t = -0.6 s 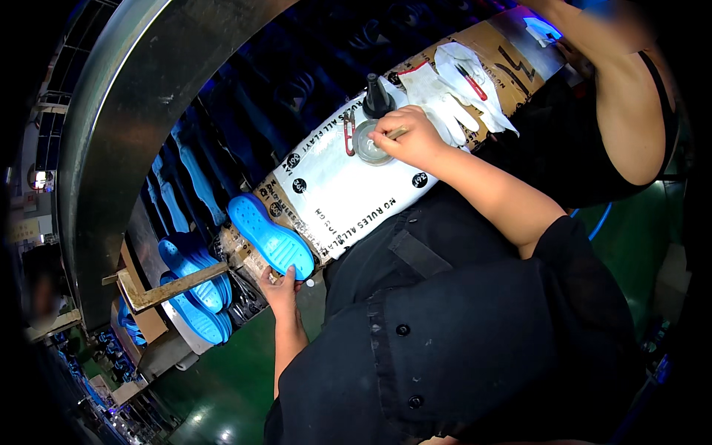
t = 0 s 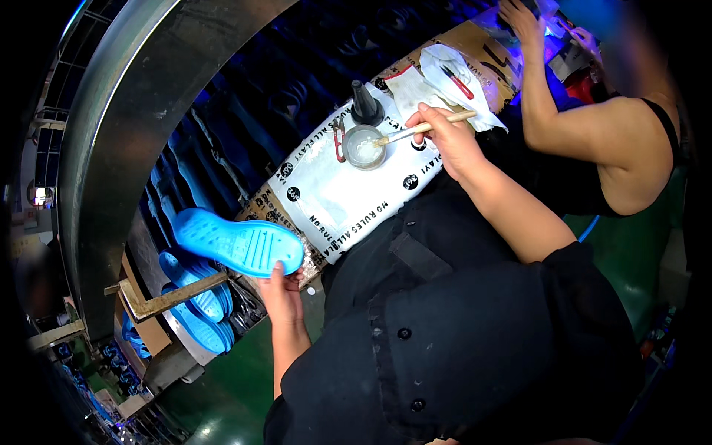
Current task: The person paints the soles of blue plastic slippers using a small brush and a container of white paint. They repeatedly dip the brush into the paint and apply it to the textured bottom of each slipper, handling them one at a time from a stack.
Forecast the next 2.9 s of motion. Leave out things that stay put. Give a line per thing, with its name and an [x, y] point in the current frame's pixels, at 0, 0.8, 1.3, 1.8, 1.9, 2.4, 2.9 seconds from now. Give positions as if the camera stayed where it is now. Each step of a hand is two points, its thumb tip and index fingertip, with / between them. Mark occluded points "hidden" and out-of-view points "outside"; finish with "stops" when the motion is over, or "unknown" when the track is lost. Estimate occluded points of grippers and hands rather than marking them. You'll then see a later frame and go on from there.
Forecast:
stack of blue slipper soles: [239, 243] [236, 169] [231, 173] [229, 184] [224, 185] [222, 184] [185, 187]
small wooden-handled brush: [424, 127] [425, 202] [419, 191] [413, 200] [412, 210] [423, 198] [471, 166]
left hand: [276, 263]/[269, 253] [331, 217]/[313, 200] [329, 221]/[315, 206] [330, 221]/[322, 209] [329, 219]/[320, 207] [330, 221]/[315, 207] [287, 233]/[258, 209]
right hand: [422, 106]/[410, 125] [400, 201]/[404, 200] [394, 186]/[402, 191] [391, 201]/[394, 200] [389, 209]/[394, 205] [398, 193]/[403, 198] [450, 151]/[441, 162]

